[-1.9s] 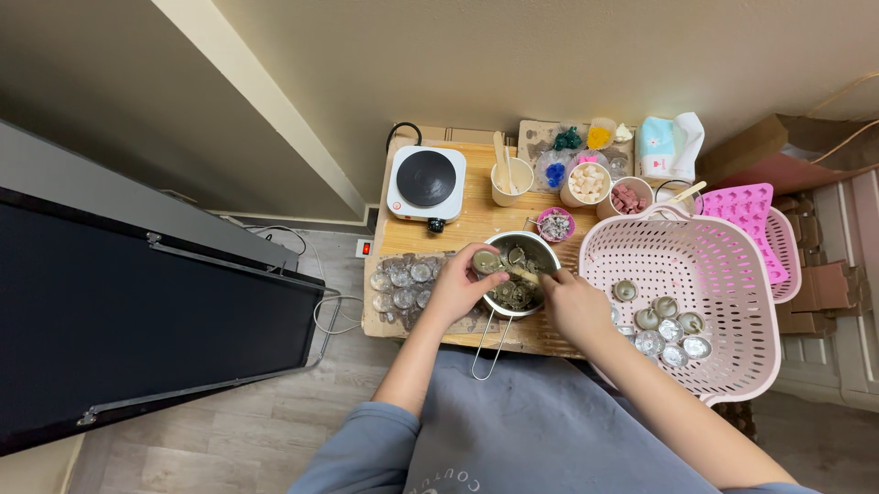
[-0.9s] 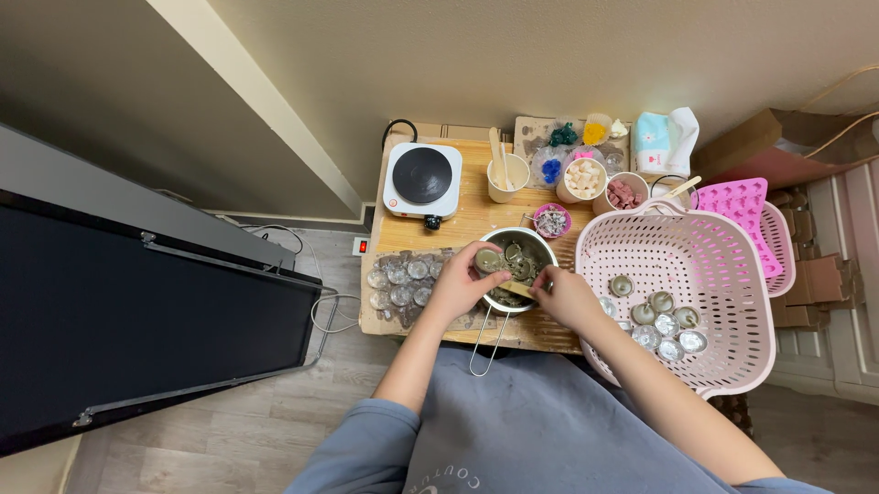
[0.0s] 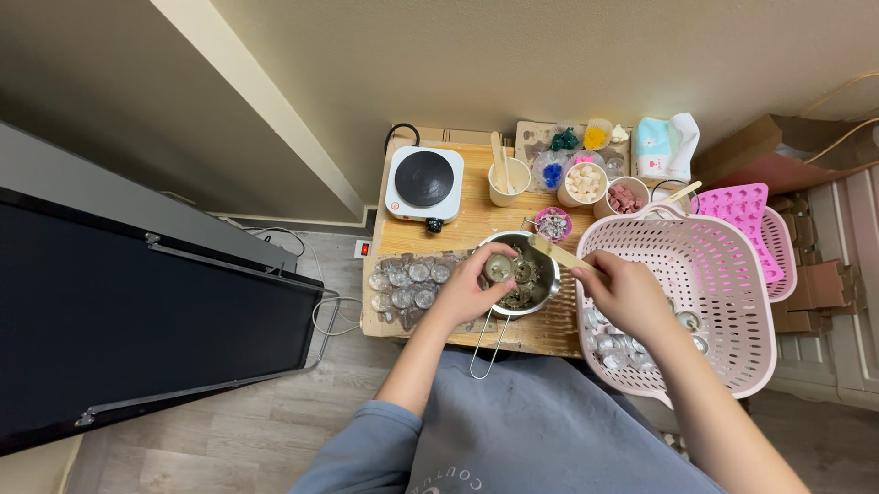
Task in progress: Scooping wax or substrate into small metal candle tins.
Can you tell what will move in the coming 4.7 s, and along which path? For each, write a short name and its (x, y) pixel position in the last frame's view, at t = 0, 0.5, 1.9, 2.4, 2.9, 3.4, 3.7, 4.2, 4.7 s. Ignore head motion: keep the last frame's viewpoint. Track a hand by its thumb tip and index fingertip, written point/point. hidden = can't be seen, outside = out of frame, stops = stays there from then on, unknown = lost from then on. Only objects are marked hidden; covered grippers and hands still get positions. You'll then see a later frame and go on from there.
flat wooden stick: (560, 255) (533, 283) (526, 284) (538, 270) (541, 261) (545, 261) (546, 258) (570, 256) (579, 269)
clear tealight cup: (499, 268) (504, 279) (510, 280) (514, 273) (519, 268) (522, 265) (526, 263) (543, 267) (556, 283)
left hand: (515, 285)/(512, 258) (530, 291)/(516, 273) (515, 296)/(517, 276) (517, 291)/(529, 270) (524, 275)/(534, 268) (528, 273)/(534, 270) (533, 274)/(539, 269) (544, 284)/(555, 258) (555, 309)/(564, 274)
right hand: (575, 273)/(586, 273) (582, 298)/(567, 280) (564, 297)/(566, 291) (575, 286)/(563, 275) (563, 276)/(575, 277) (566, 275)/(581, 277) (568, 271)/(584, 277) (595, 267)/(609, 282) (604, 281)/(614, 299)

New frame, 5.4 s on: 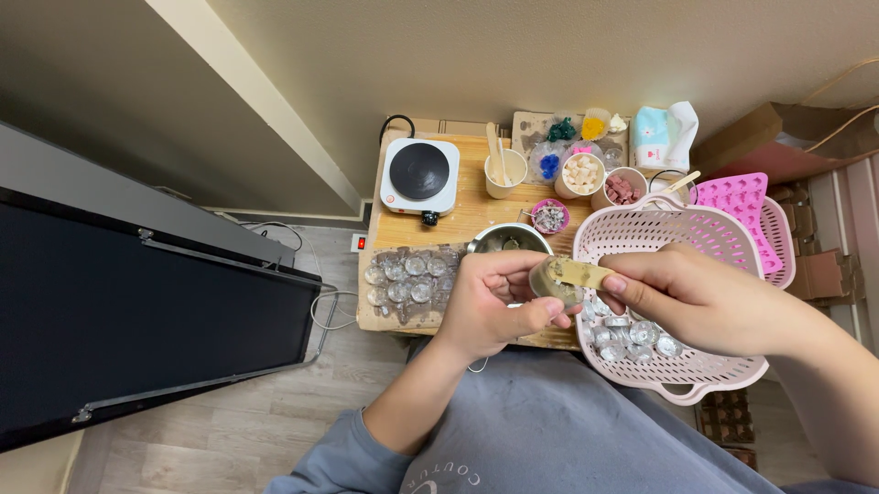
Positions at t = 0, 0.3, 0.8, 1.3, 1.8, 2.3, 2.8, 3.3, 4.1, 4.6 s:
flat wooden stick: (580, 274) (583, 270) (575, 264) (562, 287) (535, 286) (526, 289) (525, 286) (526, 291) (534, 277) (550, 264)
clear tealight cup: (556, 281) (558, 280) (544, 273) (533, 285) (522, 280) (516, 282) (515, 283) (513, 277) (510, 265) (511, 268)
left hand: (557, 306)/(572, 281) (559, 309)/(568, 270) (557, 302)/(559, 259) (549, 299)/(545, 276) (530, 290)/(531, 278) (520, 295)/(523, 282) (500, 290)/(512, 284) (490, 287)/(494, 282) (523, 280)/(518, 270) (524, 287)/(518, 257)
right hand: (608, 286)/(618, 304) (605, 284)/(620, 297) (602, 287)/(621, 278) (615, 301)/(608, 286) (575, 295)/(573, 290) (534, 295)/(559, 310) (556, 290)/(547, 290) (558, 292)/(562, 293) (545, 287)/(553, 295) (563, 278)/(556, 285)

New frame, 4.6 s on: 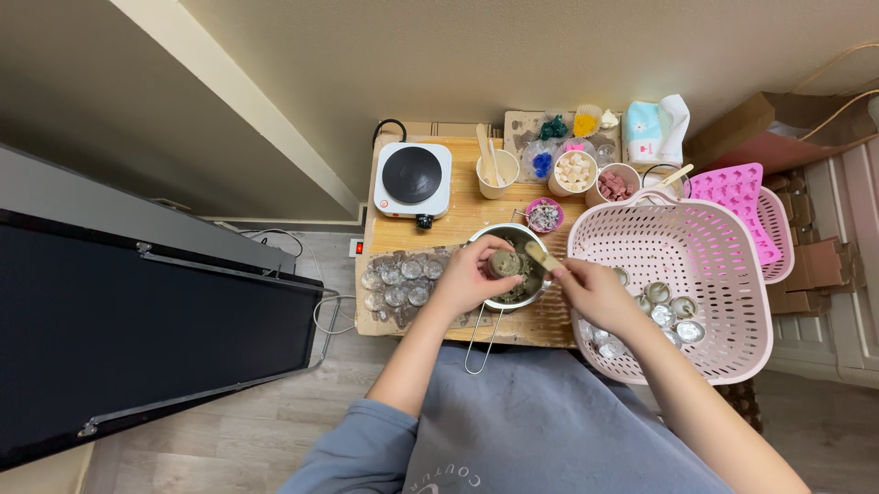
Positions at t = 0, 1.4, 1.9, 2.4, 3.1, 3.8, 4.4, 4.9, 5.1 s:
flat wooden stick: (544, 258) (523, 283) (519, 284) (521, 282) (531, 272) (518, 282) stops
clear tealight cup: (504, 263) (497, 281) (501, 283) (491, 272) (493, 273) (498, 275) stops
left hand: (518, 282)/(511, 252) (497, 297)/(497, 267) (495, 294)/(497, 276) (485, 285)/(496, 256) (506, 291)/(496, 262) (521, 288)/(514, 266) (507, 292)/(508, 276) stops
right hand: (557, 271)/(552, 279) (551, 291)/(543, 283) (545, 292)/(535, 286) (539, 286)/(548, 291) (546, 278)/(558, 272) (538, 296)/(553, 291) (553, 304)/(547, 293) (547, 300)/(543, 291) (541, 295)/(547, 291)

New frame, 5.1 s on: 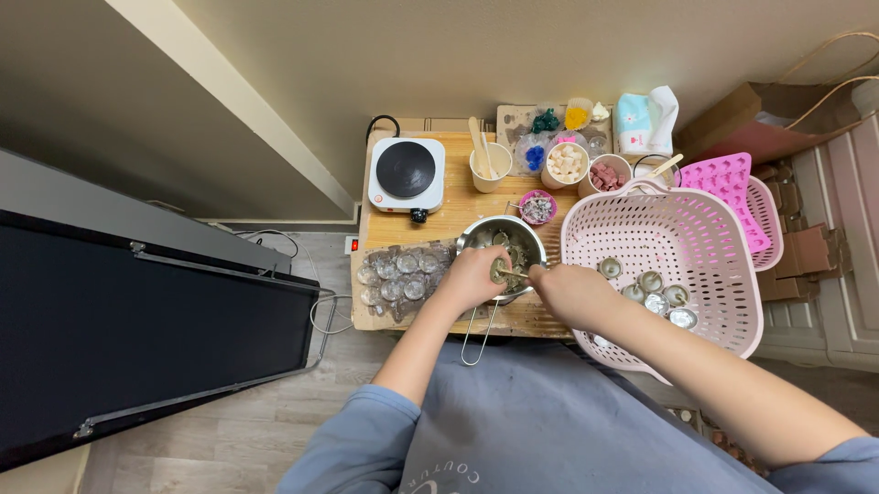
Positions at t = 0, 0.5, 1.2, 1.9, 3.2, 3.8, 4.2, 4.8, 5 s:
flat wooden stick: (514, 273) (517, 274) (513, 276) (512, 283) (505, 248) (504, 253) (511, 251) (518, 241) (519, 246)
clear tealight cup: (499, 272) (504, 274) (499, 274) (501, 278) (495, 270) (498, 274) (499, 269) (483, 262) (481, 267)
left hand: (504, 282)/(506, 267) (504, 284)/(509, 268) (501, 283)/(505, 270) (504, 288)/(507, 276) (495, 278)/(494, 258) (501, 281)/(495, 266) (504, 283)/(490, 263) (484, 278)/(484, 251) (486, 279)/(494, 252)
right hand: (538, 287)/(544, 284) (554, 284)/(554, 280) (540, 293)/(538, 286) (525, 292)/(539, 298) (500, 273)/(508, 273) (500, 277)/(510, 284) (506, 274)/(513, 278) (515, 264)/(524, 266) (515, 266)/(526, 268)

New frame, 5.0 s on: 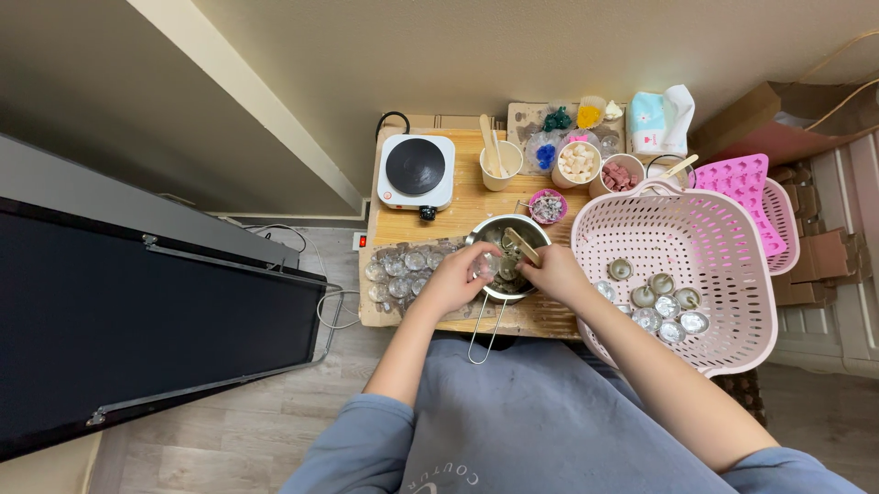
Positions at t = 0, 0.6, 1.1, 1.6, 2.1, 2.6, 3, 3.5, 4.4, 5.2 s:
flat wooden stick: (523, 247) (532, 248) (521, 261) (520, 264) (522, 256) (513, 262) (518, 264) (535, 259) (703, 281) (597, 237)
clear tealight cup: (485, 268) (481, 260) (420, 253) (434, 258) stops
tealight cup with gray-green wax: (619, 269) (619, 269) (619, 269) (619, 269) (619, 269) (619, 269) (619, 269) (619, 269) (618, 266) (585, 260)
left hand: (490, 280)/(498, 253) (496, 274)/(497, 249) (434, 261)/(423, 239) (440, 292)/(423, 268) (449, 291)/(434, 256) (451, 293)/(434, 257) (457, 280)/(437, 247) (514, 253)/(497, 214) (611, 280)/(613, 257) (596, 281)/(590, 243)
right hand: (519, 268)/(530, 270) (547, 271)/(547, 271) (547, 283)/(550, 282) (542, 286)/(546, 283) (544, 290)/(538, 264) (538, 287)/(529, 268) (536, 287)/(535, 276) (545, 280)/(536, 292) (693, 303)/(681, 304) (592, 264)/(592, 264)

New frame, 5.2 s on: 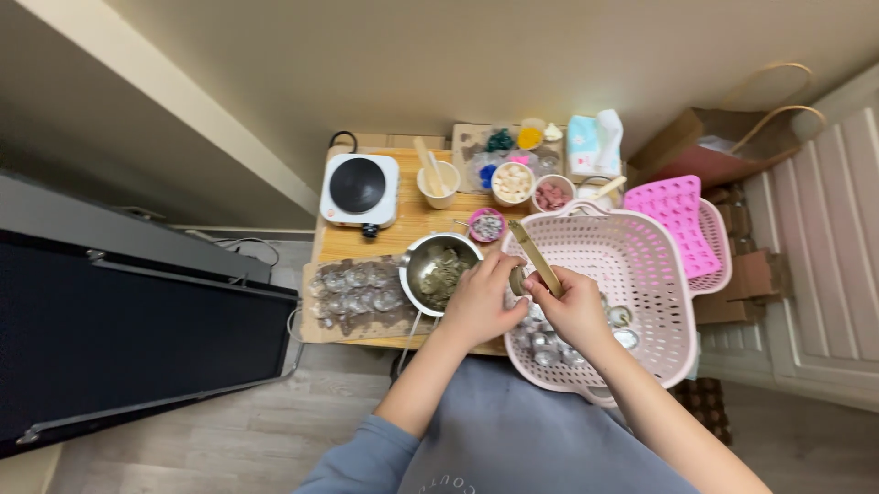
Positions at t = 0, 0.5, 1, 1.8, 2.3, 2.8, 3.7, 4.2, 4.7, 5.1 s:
flat wooden stick: (534, 257) (465, 262) (463, 265) (472, 255) (469, 270) (453, 275) (471, 289) (466, 290) (462, 291) (458, 288)
tealight cup with gray-green wax: (518, 280) (467, 287) (467, 282) (464, 280) (442, 278) (449, 281) (457, 287) (458, 290) (454, 283) (454, 279)
left hand: (526, 301)/(521, 263) (479, 307)/(478, 290) (475, 289)/(471, 284) (466, 281)/(467, 273) (467, 294)/(454, 276) (462, 295)/(453, 282) (449, 291)/(452, 280) (449, 294)/(454, 285) (452, 296)/(456, 282) (455, 288)/(454, 275)
right hand: (529, 283)/(531, 283) (473, 286)/(479, 285) (468, 284)/(467, 280) (467, 279)/(469, 279) (510, 285)/(496, 272) (502, 296)/(477, 266) (485, 292)/(478, 285) (498, 292)/(498, 283) (477, 302)/(494, 302) (460, 296)/(480, 319)

